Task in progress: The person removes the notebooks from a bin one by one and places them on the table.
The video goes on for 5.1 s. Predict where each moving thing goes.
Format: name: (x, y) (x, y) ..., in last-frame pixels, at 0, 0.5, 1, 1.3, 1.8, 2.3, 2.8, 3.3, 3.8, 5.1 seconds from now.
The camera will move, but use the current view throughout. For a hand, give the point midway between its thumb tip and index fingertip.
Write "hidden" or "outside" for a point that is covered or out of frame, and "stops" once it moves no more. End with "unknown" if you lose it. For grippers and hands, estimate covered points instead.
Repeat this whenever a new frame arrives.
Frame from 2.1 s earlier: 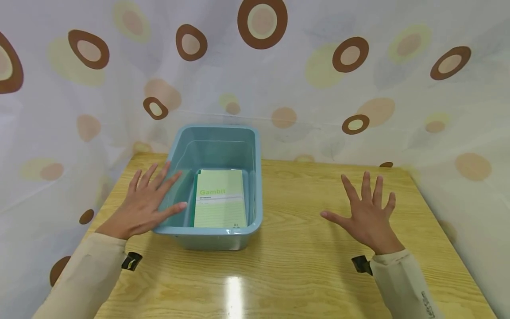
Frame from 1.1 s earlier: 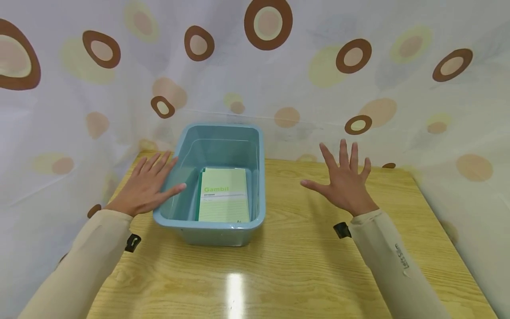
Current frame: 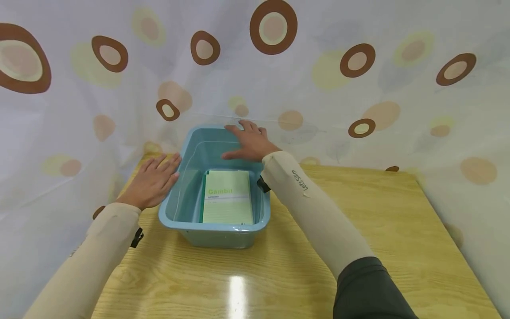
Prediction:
light green notebook: (228, 198) (228, 198) (228, 198) (228, 198) (228, 198) (223, 200) (223, 200) (223, 200) (222, 199) (225, 171)
right hand: (231, 142) (219, 157) (225, 169) (227, 178) (228, 184) (229, 186) (229, 184) (228, 182) (226, 177) (220, 149)

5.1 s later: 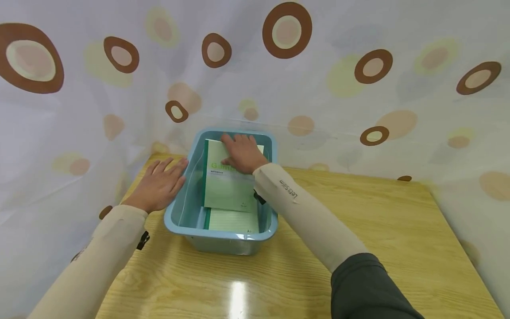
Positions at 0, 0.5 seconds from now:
light green notebook: (233, 176) (244, 137)
right hand: (228, 153) (252, 114)

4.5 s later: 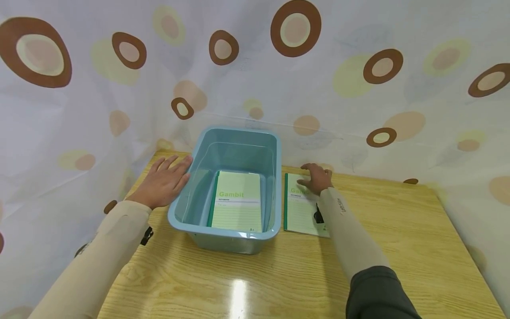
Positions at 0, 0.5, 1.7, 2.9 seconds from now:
right hand: (303, 173) (298, 150) (239, 155) (239, 192)

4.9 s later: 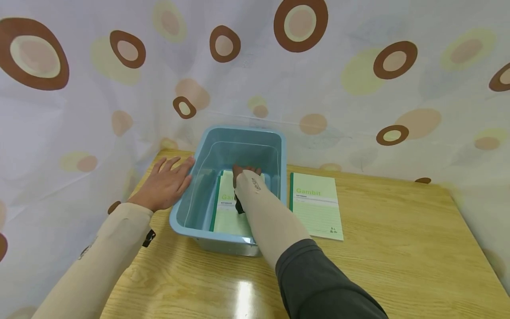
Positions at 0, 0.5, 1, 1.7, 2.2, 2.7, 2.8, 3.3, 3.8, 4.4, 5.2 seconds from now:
light green notebook: (238, 203) (238, 200) (237, 186) (248, 157) (270, 122) (372, 120) (382, 128) (404, 172) (400, 204) (384, 208) (371, 213)
right hand: (243, 185) (238, 173) (232, 159) (243, 134) (284, 96) (391, 97) (404, 106) (421, 150) (402, 178) (378, 177) (363, 183)

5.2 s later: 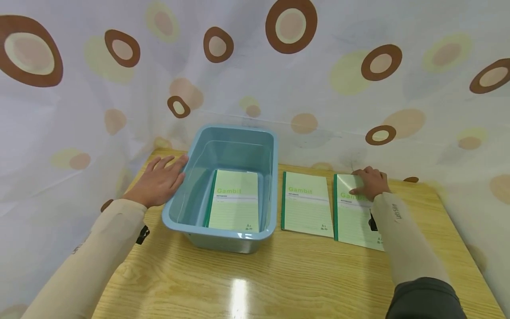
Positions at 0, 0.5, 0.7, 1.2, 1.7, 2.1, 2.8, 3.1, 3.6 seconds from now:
right hand: (353, 182) (349, 182) (348, 181) (342, 173) (321, 155) (288, 141) (244, 142) (241, 150) (238, 160)

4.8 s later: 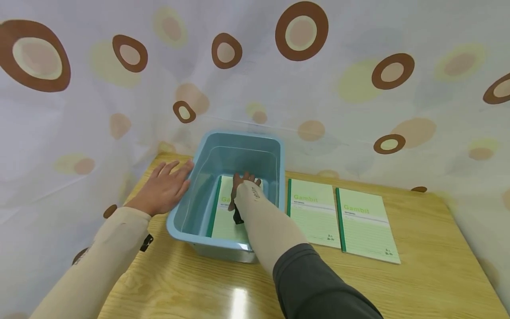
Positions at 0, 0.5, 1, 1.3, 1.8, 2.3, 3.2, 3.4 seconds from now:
light green notebook: (234, 208) (234, 209) (234, 208) (235, 207) (235, 198) (237, 191) (254, 150) (273, 135)
right hand: (239, 191) (241, 192) (237, 188) (237, 184) (235, 174) (234, 167) (258, 128) (290, 113)

